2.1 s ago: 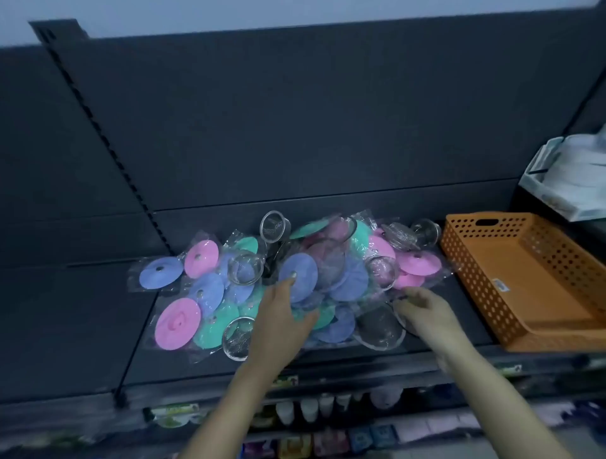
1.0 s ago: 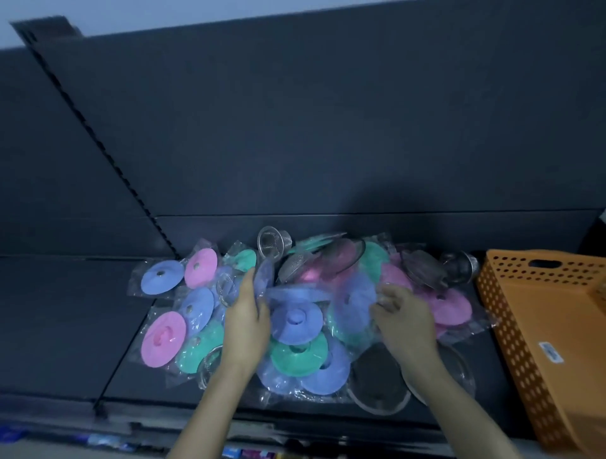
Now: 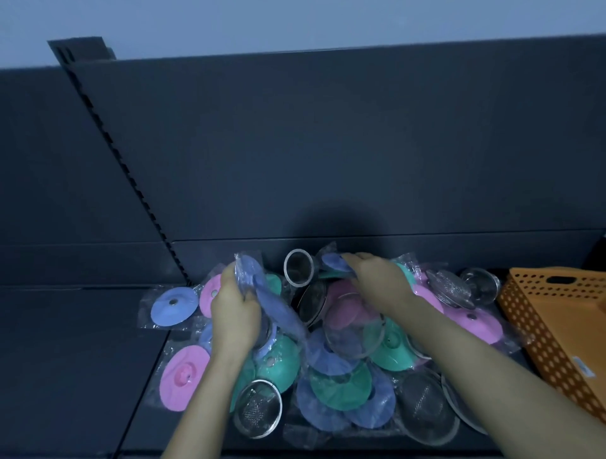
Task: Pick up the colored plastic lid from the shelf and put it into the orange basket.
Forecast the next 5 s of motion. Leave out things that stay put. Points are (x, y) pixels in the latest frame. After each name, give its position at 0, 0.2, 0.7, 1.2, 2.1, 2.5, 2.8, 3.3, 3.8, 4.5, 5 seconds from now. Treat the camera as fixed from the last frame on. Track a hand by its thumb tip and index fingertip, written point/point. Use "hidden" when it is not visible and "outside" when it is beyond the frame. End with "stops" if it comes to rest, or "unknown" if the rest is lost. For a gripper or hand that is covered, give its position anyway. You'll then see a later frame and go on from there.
bunch of bagged blue lids: (268, 295) (283, 288) (429, 273) outside (547, 308) stops
bagged blue lid: (336, 262) (365, 240) (544, 285) outside (581, 338) (595, 344) stops
bagged green lid: (333, 274) (347, 258) (498, 282) outside outside outside stops
bunch of bagged pink lids: (473, 326) (473, 326) (473, 326) (473, 326) (473, 326) (473, 326) (476, 328) (471, 318) (482, 306) (497, 302) (514, 287)
bagged pink lid: hidden hidden hidden hidden hidden (379, 281) (379, 281) (379, 281) (367, 286) (350, 287) (410, 268)
left hand: (244, 291)/(244, 264) (259, 275)/(260, 253) (417, 251)/(417, 229) (599, 266)/(605, 240) (484, 308)/(483, 279) (440, 327)/(432, 286) (409, 324)/(400, 269) (376, 323)/(347, 271) (353, 287)/(345, 291) (370, 338)/(370, 306) (383, 246)/(385, 247)
right hand: (357, 272)/(346, 255) (376, 253)/(370, 244) (534, 296)/(526, 296) outside (579, 331)/outside (493, 347)/(500, 331) (482, 327)/(497, 333) (457, 320)/(468, 318) (477, 313)/(482, 310) (492, 309)/(502, 307) (509, 298)/(516, 295)

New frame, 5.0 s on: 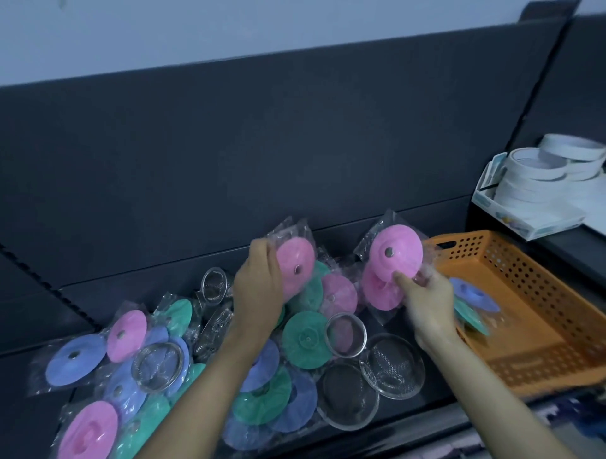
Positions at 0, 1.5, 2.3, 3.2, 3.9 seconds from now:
bunch of bagged pink lids: (393, 262) (458, 277) (472, 297) stops
bagged pink lid: (294, 266) hidden (495, 288) stops
pair of bagged pink lids: (338, 294) (338, 294) (338, 295) (337, 271) (385, 269)
left hand: (270, 250)/(274, 250) (362, 302)/(361, 278) (329, 294)/(297, 276) (321, 323)/(301, 250) (325, 299)/(318, 248)
right hand: (394, 273)/(395, 269) (458, 289)/(461, 254) (337, 300)/(340, 300) (335, 269)/(337, 271) (381, 265)/(386, 262)

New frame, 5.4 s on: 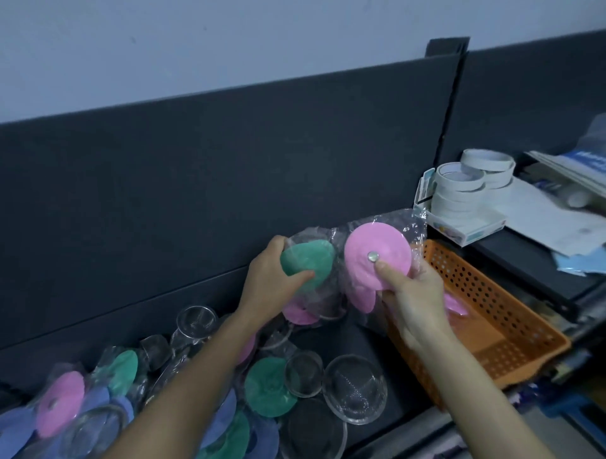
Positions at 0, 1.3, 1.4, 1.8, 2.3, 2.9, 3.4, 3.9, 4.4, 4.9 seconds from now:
pair of bagged pink lids: (376, 259) (450, 298) (451, 298) (456, 300) stops
bunch of bagged green lids: (309, 262) (384, 272) stops
bagged pink lid: (301, 311) (301, 311) (301, 311) (301, 308) (300, 305) (285, 299) (215, 322) (146, 365) (106, 441) outside
bagged green lid: (272, 386) (272, 386) (272, 386) (272, 386) (272, 386) (272, 386) (272, 386) (267, 371) (231, 401) (214, 419)
stack of bagged green and blue lids: (227, 437) (227, 437) (227, 437) (227, 437) (227, 437) (227, 437) (227, 437) (227, 437) (227, 437) (211, 449)
small metal mesh strainer: (304, 373) (304, 373) (304, 373) (304, 373) (304, 373) (315, 361) (338, 341) (343, 334) stops
left hand: (313, 273)/(291, 261) (391, 274)/(372, 253) (388, 273)/(362, 247) (323, 295)/(308, 279) (299, 309)/(281, 297) (276, 296)/(269, 285) (198, 319)/(197, 327) (121, 365)/(131, 359) (74, 455)/(87, 457) outside
right hand: (372, 262)/(381, 250) (428, 296)/(423, 280) (425, 298)/(424, 279) (388, 295)/(389, 272) (316, 353)/(316, 331) (310, 372)/(299, 339) (305, 394)/(300, 354) (283, 384)/(266, 349) (268, 421)/(236, 394) outside/(201, 401)

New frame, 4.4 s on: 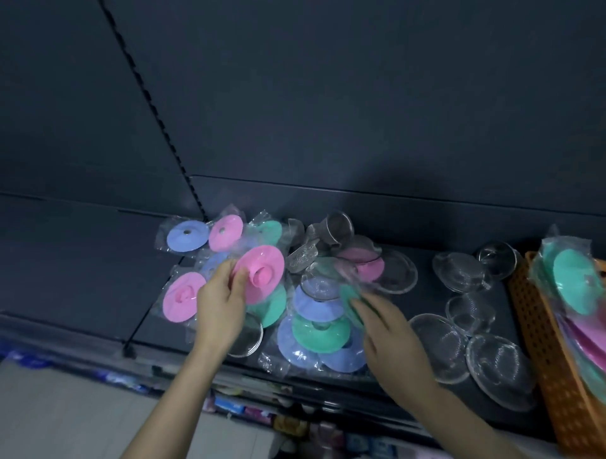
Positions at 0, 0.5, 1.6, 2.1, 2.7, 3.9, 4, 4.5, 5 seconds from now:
bagged pink lid: (259, 274) (255, 294) (359, 348) (359, 325) (456, 284) outside outside outside outside
bagged green lid: (351, 303) (328, 307) (468, 332) (496, 364) (557, 340) outside outside outside outside
stack of bagged green and blue lids: (321, 331) (312, 326) (456, 337) (482, 367) (537, 345) outside outside outside outside
bagged blue lid: (297, 344) (297, 344) (297, 344) (297, 344) (297, 344) (297, 344) (297, 344) (297, 344) (319, 338)
left hand: (240, 270)/(246, 276) (238, 289)/(248, 289) (339, 365)/(363, 333) (350, 341)/(365, 303) (475, 306)/(482, 302) outside outside (488, 337)/(489, 309) (331, 362)/(331, 309)
right hand: (371, 337)/(355, 300) (313, 342)/(320, 288) (483, 334)/(474, 326) (510, 369)/(503, 354) (564, 343)/(572, 329) outside outside (521, 358)/(558, 321) (367, 338)/(369, 307)

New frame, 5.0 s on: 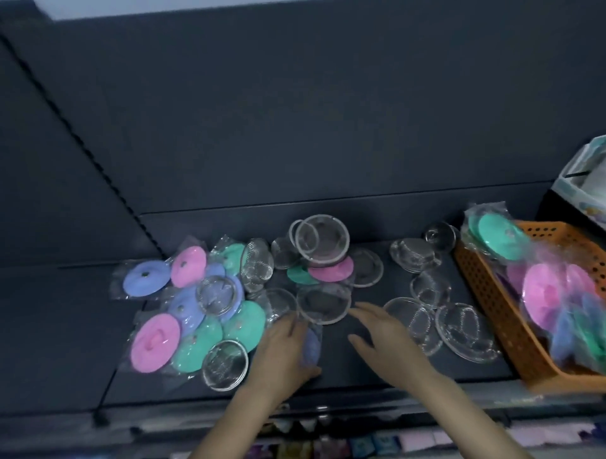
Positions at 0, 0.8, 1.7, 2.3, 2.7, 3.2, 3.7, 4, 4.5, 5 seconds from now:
bagged blue lid: (305, 344) (269, 312) (179, 317) (166, 324) (159, 327) (145, 303) (289, 268) (411, 243) (598, 238) (586, 257)
bagged green and pink lid pair: (322, 271) (305, 273) (306, 254) (287, 242) (280, 256) (285, 270) (363, 266) (484, 251) outside outside
bagged pink lid: (155, 343) (155, 343) (155, 343) (178, 327) (175, 328) (177, 303) (320, 272) (437, 254) outside (598, 282)
left hand: (321, 365)/(310, 315) (264, 321)/(273, 288) (165, 325)/(168, 291) (167, 340)/(158, 310) (166, 354)/(152, 309) (144, 318)/(138, 278) (310, 285)/(314, 255) (448, 268)/(451, 239) outside outside
right hand: (349, 333)/(344, 304) (310, 288)/(314, 274) (330, 254)/(331, 247) (309, 245)/(307, 251) (299, 258)/(299, 267) (307, 275)/(301, 282) (394, 285)/(385, 287) (524, 280)/(522, 277) outside outside

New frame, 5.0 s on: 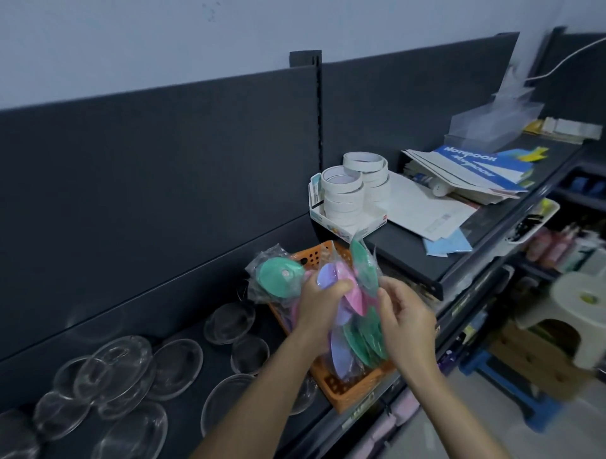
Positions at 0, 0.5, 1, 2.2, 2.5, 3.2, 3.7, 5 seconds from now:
bagged blue lid: (328, 277) (329, 290) (317, 300) hidden hidden hidden hidden hidden
bagged green and pink lid pair: (365, 270) (354, 285) (350, 283) hidden hidden hidden hidden hidden
bagged pink lid: (349, 288) (343, 301) (332, 300) hidden hidden hidden hidden hidden
left hand: (354, 288)/(346, 276) (331, 282)/(319, 254) (322, 294)/(309, 265) outside outside outside outside outside
right hand: (381, 291)/(370, 282) (344, 302)/(354, 279) (333, 308)/(341, 283) outside outside outside outside outside

